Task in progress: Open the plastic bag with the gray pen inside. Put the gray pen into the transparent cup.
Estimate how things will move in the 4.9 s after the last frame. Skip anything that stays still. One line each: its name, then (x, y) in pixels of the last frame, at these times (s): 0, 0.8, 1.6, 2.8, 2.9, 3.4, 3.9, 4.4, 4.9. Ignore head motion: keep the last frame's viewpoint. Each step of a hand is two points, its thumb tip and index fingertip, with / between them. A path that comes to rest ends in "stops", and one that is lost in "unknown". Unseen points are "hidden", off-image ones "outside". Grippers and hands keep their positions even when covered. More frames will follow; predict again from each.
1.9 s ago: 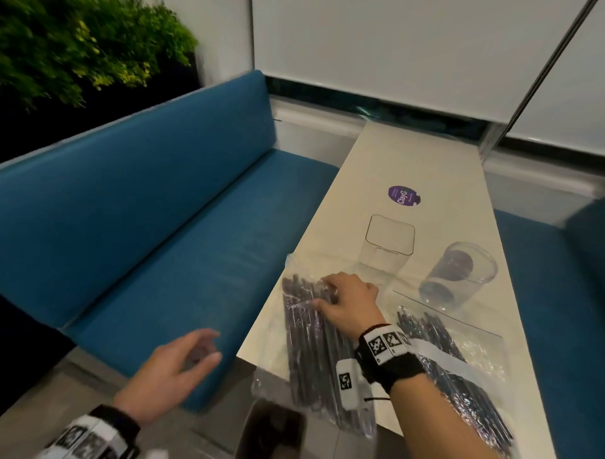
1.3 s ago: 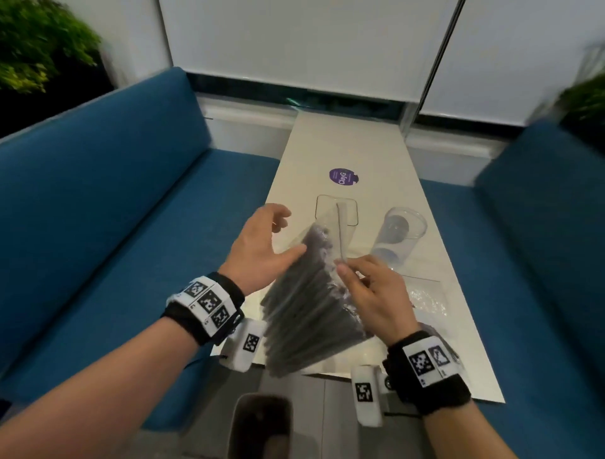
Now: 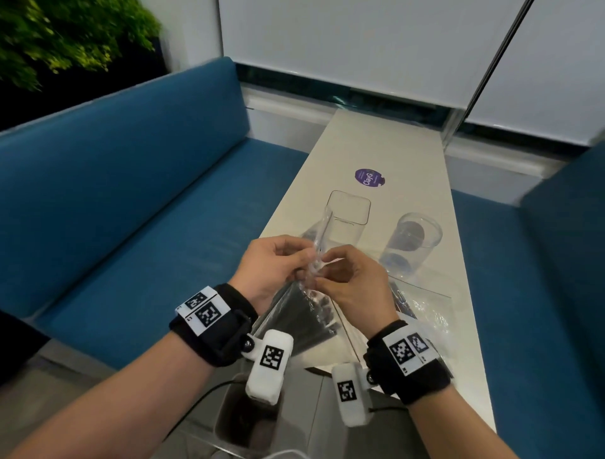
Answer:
clear plastic zip bag: (307, 298) (296, 286) (302, 282) (304, 288) (305, 282) (314, 260) (304, 271) (299, 274) (295, 273)
bundle of gray pens: (302, 310) (290, 297) (296, 298) (301, 299) (302, 287) (311, 255) (304, 266) (300, 269) (310, 267)
left hand: (313, 253)/(313, 251) (300, 251)/(301, 246) (295, 270)/(288, 249) (289, 268)/(281, 256) (277, 257)/(275, 247) (281, 226)/(279, 217) (254, 252)/(277, 230) (279, 219)/(275, 238) (273, 243)/(268, 221)
right hand: (307, 279)/(320, 266) (299, 273)/(301, 272) (297, 274)/(303, 273) (333, 257)/(335, 268) (348, 247)/(346, 257) (360, 239)/(363, 245) (365, 253)/(346, 248) (341, 280)/(335, 219) (293, 307)/(331, 224)

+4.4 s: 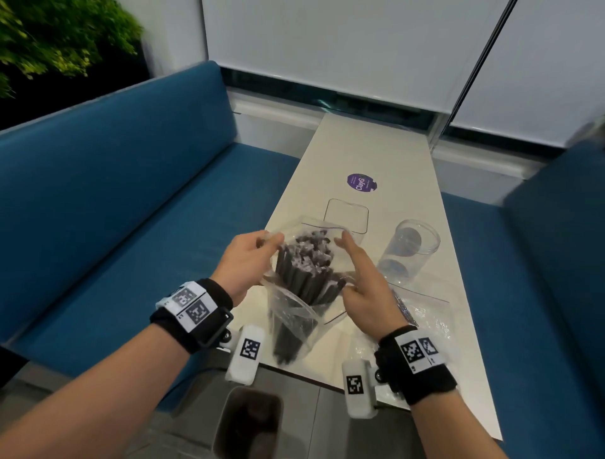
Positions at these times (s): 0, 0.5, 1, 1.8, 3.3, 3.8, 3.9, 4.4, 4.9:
clear plastic zip bag: (304, 289) (300, 288) (303, 311) (302, 318) (349, 311) (365, 307) (365, 308) (385, 295) (388, 314)
bundle of gray pens: (304, 284) (314, 282) (310, 290) (319, 277) (358, 259) (375, 263) (374, 265) (412, 252) (383, 244)
left hand: (282, 233)/(277, 251) (275, 257)/(270, 235) (293, 334)/(296, 280) (302, 343)/(302, 259) (372, 267)/(338, 230) (350, 272)/(345, 240) (346, 247)/(348, 247) (366, 263)/(348, 218) (362, 249)/(425, 255)
right hand: (347, 293)/(339, 232) (300, 325)/(336, 237) (302, 330)/(311, 279) (296, 317)/(303, 295) (323, 299)/(339, 276) (343, 307)/(361, 271) (330, 319)/(344, 294) (364, 283)/(381, 268) (371, 285)/(369, 261)

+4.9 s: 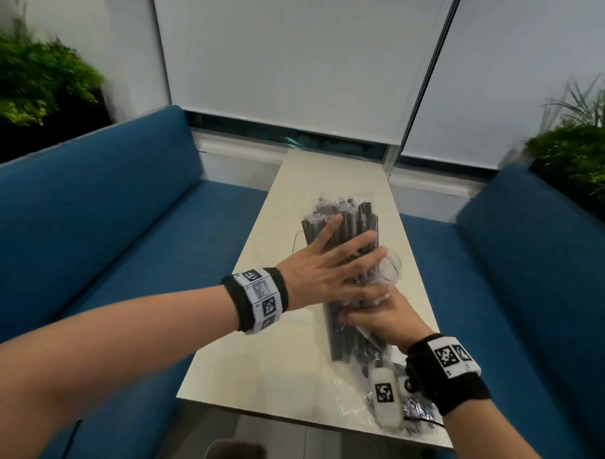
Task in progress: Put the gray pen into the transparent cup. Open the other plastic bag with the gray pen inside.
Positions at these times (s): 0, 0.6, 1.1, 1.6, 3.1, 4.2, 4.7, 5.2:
clear plastic zip bag: (357, 341) (385, 248) (353, 156) (336, 171) (324, 212) (249, 220) (266, 280) (278, 321)
bundle of gray pens: (345, 274) (365, 237) (339, 171) (329, 190) (313, 252) stops
left hand: (328, 280)/(384, 280) (348, 242)/(359, 202) (346, 203)/(341, 185) (339, 221)/(332, 197) (307, 215)/(300, 197) (217, 233)/(211, 211) unknown
right hand: (339, 314)/(336, 291) (389, 221)/(375, 204) (333, 171)/(356, 150) (328, 182)/(344, 173) (347, 185)/(341, 188) (390, 220)/(382, 214) (343, 243)/(335, 234) (339, 239)/(340, 238)

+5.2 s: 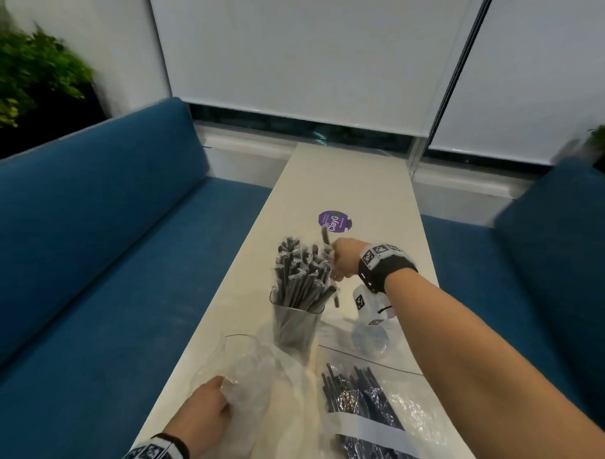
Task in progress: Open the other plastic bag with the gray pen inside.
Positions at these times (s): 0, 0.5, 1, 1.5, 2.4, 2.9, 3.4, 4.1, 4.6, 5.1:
clear plastic zip bag: (246, 388) (236, 406) (258, 421) (248, 412) stops
clear plastic zip bag with white stripe: (373, 416) (373, 416) (373, 416) (373, 416) (397, 421) (369, 426) outside outside outside outside
bundle of gray pens: (367, 416) (367, 416) (367, 416) (367, 416) (406, 443) outside outside outside outside outside
single gray pen: (330, 265) (376, 233) hidden hidden hidden hidden hidden hidden hidden hidden
left hand: (227, 398)/(238, 395) (227, 413)/(225, 390) (235, 409)/(244, 385) (204, 411)/(220, 400) (380, 441)/(362, 396) (383, 414)/(370, 413) outside outside outside (404, 455)/outside
right hand: (336, 271)/(338, 271) (353, 239)/(424, 172) (301, 270)/(292, 250) (321, 301)/(314, 291) outside/(476, 457) outside outside outside outside outside

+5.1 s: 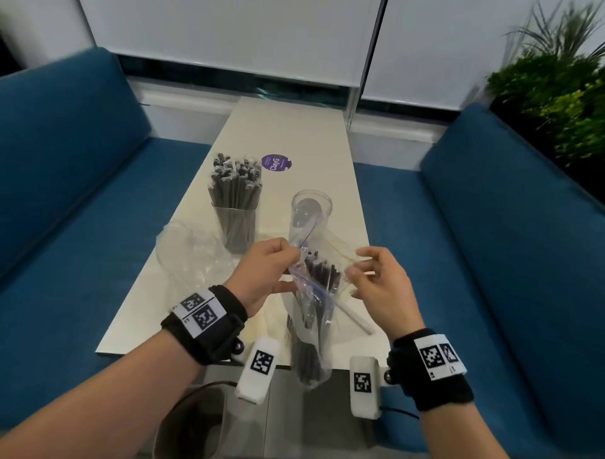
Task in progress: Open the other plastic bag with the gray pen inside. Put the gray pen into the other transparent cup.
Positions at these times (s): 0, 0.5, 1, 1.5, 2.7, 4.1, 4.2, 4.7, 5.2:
clear plastic zip bag with white stripe: (317, 303) (305, 295) (318, 280) (325, 263) (319, 275) (326, 279) (335, 277) (372, 229) (370, 150)
bundle of gray pens: (312, 312) (292, 300) (307, 285) (328, 268) (320, 266) (310, 235) (319, 233) (353, 210) (368, 142)
left hand: (300, 260)/(292, 262) (291, 228)/(282, 250) (305, 212)/(303, 225) (301, 213)/(304, 225) (327, 283)/(307, 226) (324, 254)/(314, 238) (339, 252)/(329, 239) (355, 264)/(351, 195) (362, 168)/(358, 153)
right hand: (353, 266)/(356, 260) (355, 247)/(354, 247) (354, 260)/(336, 223) (359, 269)/(340, 217) (343, 269)/(339, 237) (309, 315)/(342, 253) (303, 311)/(331, 259) (369, 259)/(374, 241) (377, 156)/(373, 108)

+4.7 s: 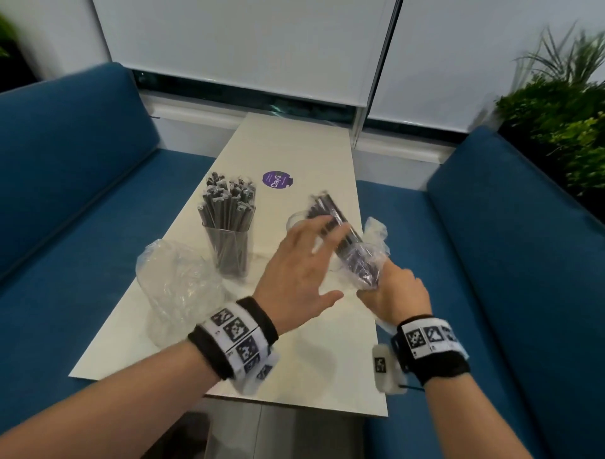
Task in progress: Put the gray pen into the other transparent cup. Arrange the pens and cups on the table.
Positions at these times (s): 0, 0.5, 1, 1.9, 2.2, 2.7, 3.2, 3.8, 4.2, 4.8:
clear plastic zip bag with white stripe: (367, 257) (363, 177) (335, 147) (328, 172) (325, 188) (327, 180) (341, 157) (299, 271) (292, 330) (292, 330)
bundle of gray pens: (345, 238) (359, 172) (333, 164) (326, 186) (320, 200) (308, 232) stops
left hand: (344, 299)/(341, 225) (356, 195)/(353, 179) (344, 179)/(334, 164) (344, 199)/(325, 182) (333, 210)/(314, 169) (317, 175)/(307, 141) (308, 141)/(303, 118) (282, 288)/(271, 248) (259, 314)/(245, 288) (280, 305)/(265, 275)
right hand: (362, 291)/(368, 271) (371, 185)/(368, 136) (325, 147)/(348, 119) (325, 168)/(340, 149) (324, 177)/(338, 159) (333, 156)/(346, 142) (362, 132)/(377, 120) (307, 372)/(321, 328) (319, 334)/(325, 307) (314, 323)/(322, 297)

